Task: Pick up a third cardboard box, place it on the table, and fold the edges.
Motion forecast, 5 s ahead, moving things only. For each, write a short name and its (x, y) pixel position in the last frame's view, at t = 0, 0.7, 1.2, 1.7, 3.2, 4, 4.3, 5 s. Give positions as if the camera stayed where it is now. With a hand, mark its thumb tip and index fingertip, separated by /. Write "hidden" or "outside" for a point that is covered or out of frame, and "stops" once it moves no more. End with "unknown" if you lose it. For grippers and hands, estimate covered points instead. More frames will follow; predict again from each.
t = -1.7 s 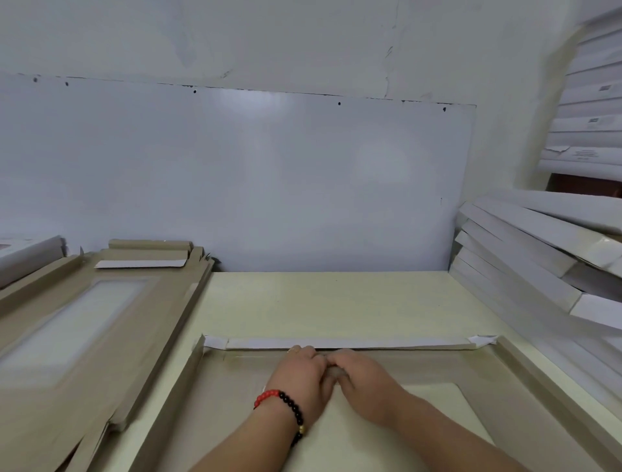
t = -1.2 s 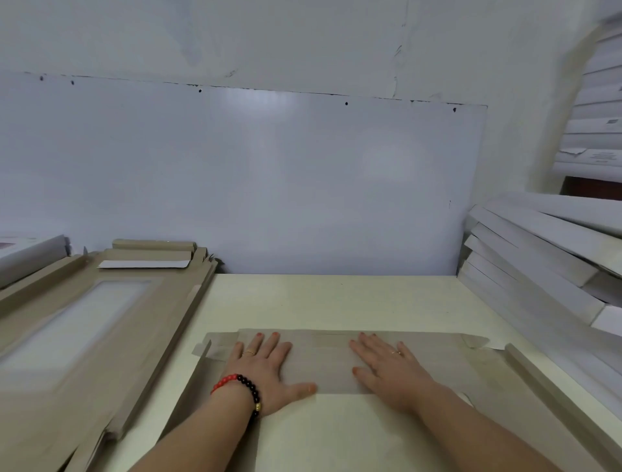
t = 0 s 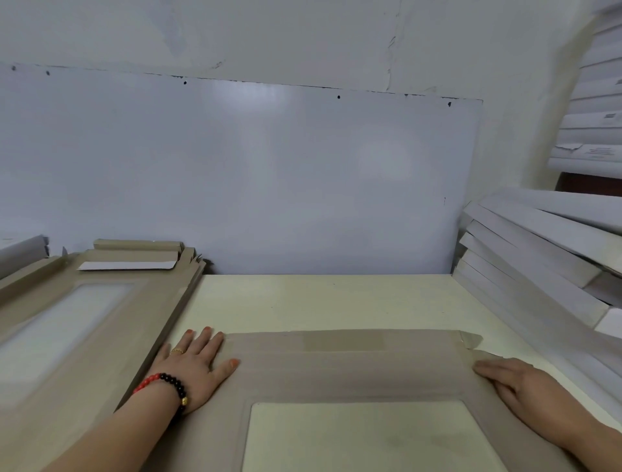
flat cardboard box with window: (365, 443) (368, 446) (370, 449) (360, 403) (342, 361) (349, 364) stops
left hand: (233, 356)/(220, 328) (227, 349)/(238, 333) outside/(290, 462) outside (210, 387)/(200, 378) (208, 390)/(223, 344) (329, 408)/(342, 358) (228, 406)/(223, 363)
right hand: (498, 390)/(475, 374) (507, 387)/(495, 361) unknown

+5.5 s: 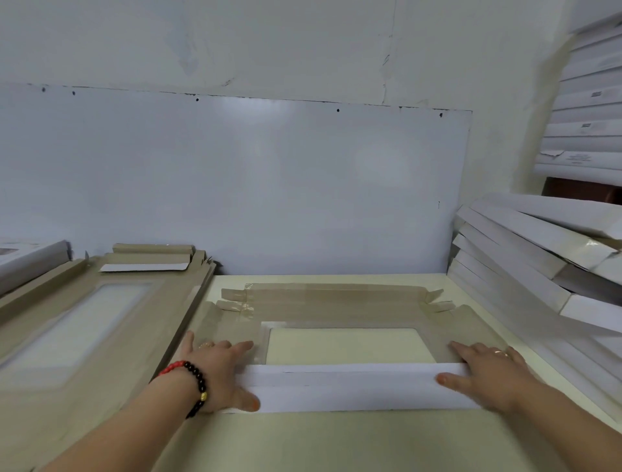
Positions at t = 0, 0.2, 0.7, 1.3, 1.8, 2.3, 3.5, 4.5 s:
left hand: (261, 401)/(254, 337) (258, 409)/(252, 359) (266, 426)/(269, 414) (336, 451)/(345, 421) (321, 409)/(290, 401) (337, 404)/(319, 360) (291, 463)/(292, 448) (333, 395)/(329, 370)
right hand: (437, 371)/(451, 336) (439, 384)/(444, 335) (442, 423)/(419, 390) (404, 446)/(376, 422) (383, 410)/(408, 387) (359, 434)/(361, 423) (431, 439)/(439, 434) (344, 389)/(342, 376)

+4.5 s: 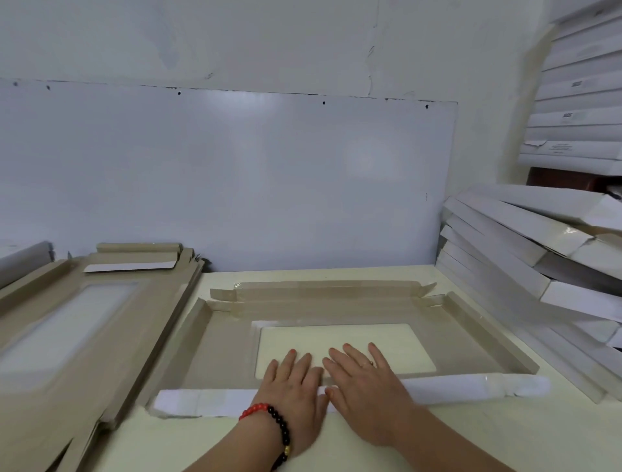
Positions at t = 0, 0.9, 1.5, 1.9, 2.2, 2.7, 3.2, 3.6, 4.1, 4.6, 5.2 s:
flat cardboard box with window: (340, 350) (340, 352) (349, 356) (375, 354) (360, 357) (319, 369) (336, 363) (357, 347) (342, 344) (347, 349) (348, 351)
left hand: (322, 388)/(318, 363) (238, 379)/(234, 348) (343, 416)/(348, 396) (346, 387)/(337, 385) (337, 401)/(328, 368) (254, 382)/(279, 349) (288, 355)/(297, 350) (340, 443)/(359, 384) (268, 417)/(289, 360) (288, 433)/(290, 415) (261, 403)/(273, 392)
right hand: (332, 382)/(331, 369) (466, 366)/(459, 343) (466, 400)/(469, 399) unknown

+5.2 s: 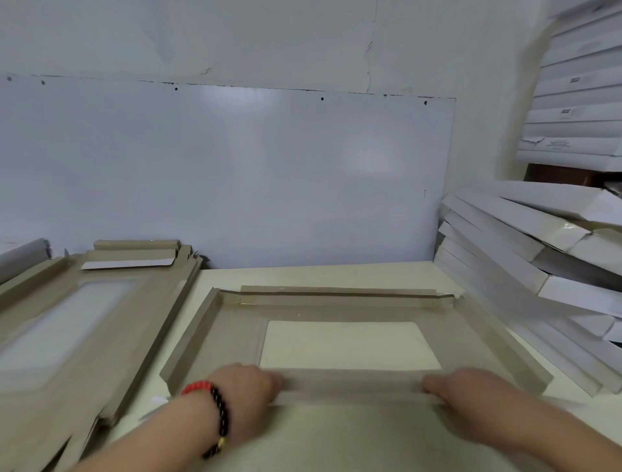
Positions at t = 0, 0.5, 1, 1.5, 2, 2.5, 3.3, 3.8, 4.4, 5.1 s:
left hand: (260, 398)/(273, 388) (270, 367)/(273, 366) (322, 362)/(319, 324) (259, 358)/(259, 334) (245, 353)/(216, 351) (219, 344)/(224, 336) (265, 372)/(269, 369) outside (297, 395)/(278, 384) (259, 384)/(244, 370)
right hand: (435, 398)/(419, 392) (416, 387)/(425, 368) (338, 363)/(340, 331) (416, 354)/(415, 332) (458, 354)/(461, 344) (465, 353)/(442, 328) (394, 380)/(406, 365) (439, 459)/(433, 465) (363, 403)/(375, 377) (416, 385)/(407, 352)

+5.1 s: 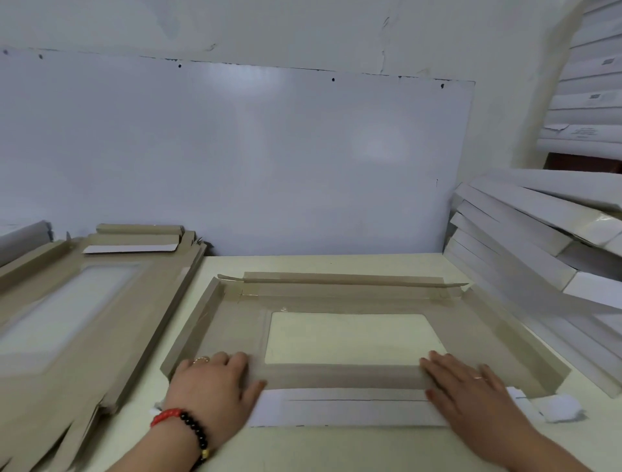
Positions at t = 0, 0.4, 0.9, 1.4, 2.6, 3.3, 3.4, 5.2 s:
flat cardboard box with window: (353, 339) (354, 338) (354, 339) (354, 339) (348, 339) hidden hidden (337, 326)
left hand: (265, 376)/(249, 360) (231, 363)/(221, 366) (289, 416)/(288, 344) (288, 446)/(307, 422) (240, 365)/(233, 328) unknown
right hand: (427, 380)/(418, 346) (507, 380)/(493, 363) (436, 427)/(425, 355) (426, 412)/(416, 402) (475, 356)/(471, 328) unknown

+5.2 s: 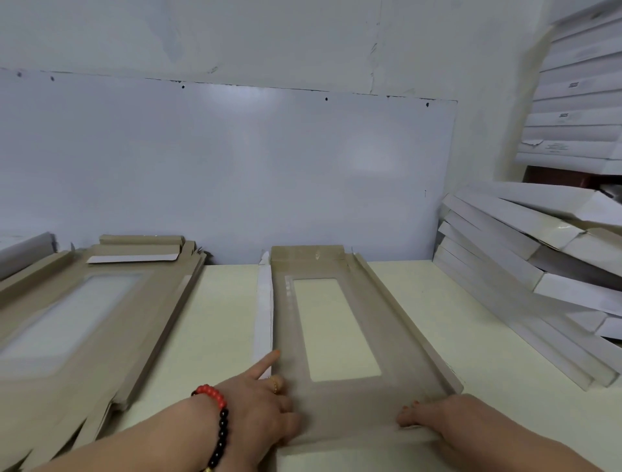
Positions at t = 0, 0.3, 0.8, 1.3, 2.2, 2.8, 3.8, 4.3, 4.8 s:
left hand: (277, 415)/(285, 413) (280, 444)/(262, 423) (299, 385)/(291, 333) (305, 384)/(299, 353) (334, 429)/(327, 379) (335, 399)/(321, 380) (329, 466)/(335, 461) (341, 389)/(339, 364) (312, 379)/(302, 345)
right hand: (417, 427)/(380, 406) (406, 404)/(411, 418) (367, 379)/(373, 340) (363, 386)/(354, 353) (411, 414)/(398, 363) (335, 438)/(337, 405) (413, 463)/(390, 430) (350, 381)/(343, 349) (385, 375)/(382, 341)

